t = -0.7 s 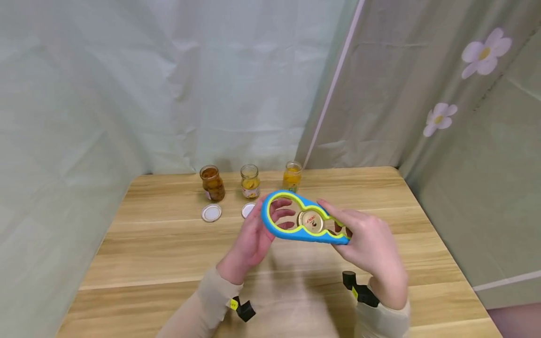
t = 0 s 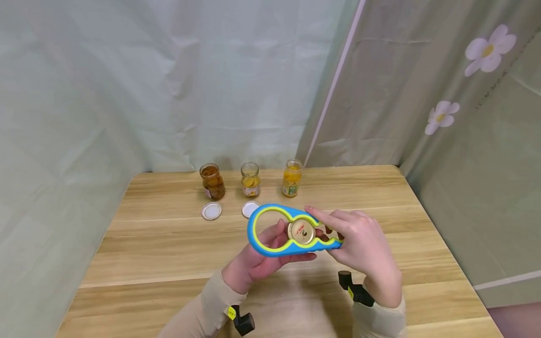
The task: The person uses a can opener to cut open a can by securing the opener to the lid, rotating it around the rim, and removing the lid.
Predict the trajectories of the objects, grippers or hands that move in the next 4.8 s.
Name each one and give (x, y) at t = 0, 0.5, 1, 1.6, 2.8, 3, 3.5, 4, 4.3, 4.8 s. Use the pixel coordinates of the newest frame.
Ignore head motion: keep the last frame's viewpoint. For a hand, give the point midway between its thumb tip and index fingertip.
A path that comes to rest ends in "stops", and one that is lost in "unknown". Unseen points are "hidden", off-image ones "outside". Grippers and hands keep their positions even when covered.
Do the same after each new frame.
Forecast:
blue and green jar opener: (294, 231) (293, 235) (295, 232) (316, 219) (338, 200) (337, 201) (335, 201) (335, 201) (335, 201) (336, 191)
gold jar lid with white underside: (302, 232) (300, 235) (300, 233) (296, 227) (291, 213) stops
left hand: (290, 220) (290, 227) (288, 226) (291, 228) (286, 212) (288, 211) (287, 213) (289, 212) (289, 212) (276, 213)
right hand: (309, 225) (307, 227) (309, 227) (329, 217) (353, 207) (350, 207) (348, 207) (349, 207) (348, 207) (344, 200)

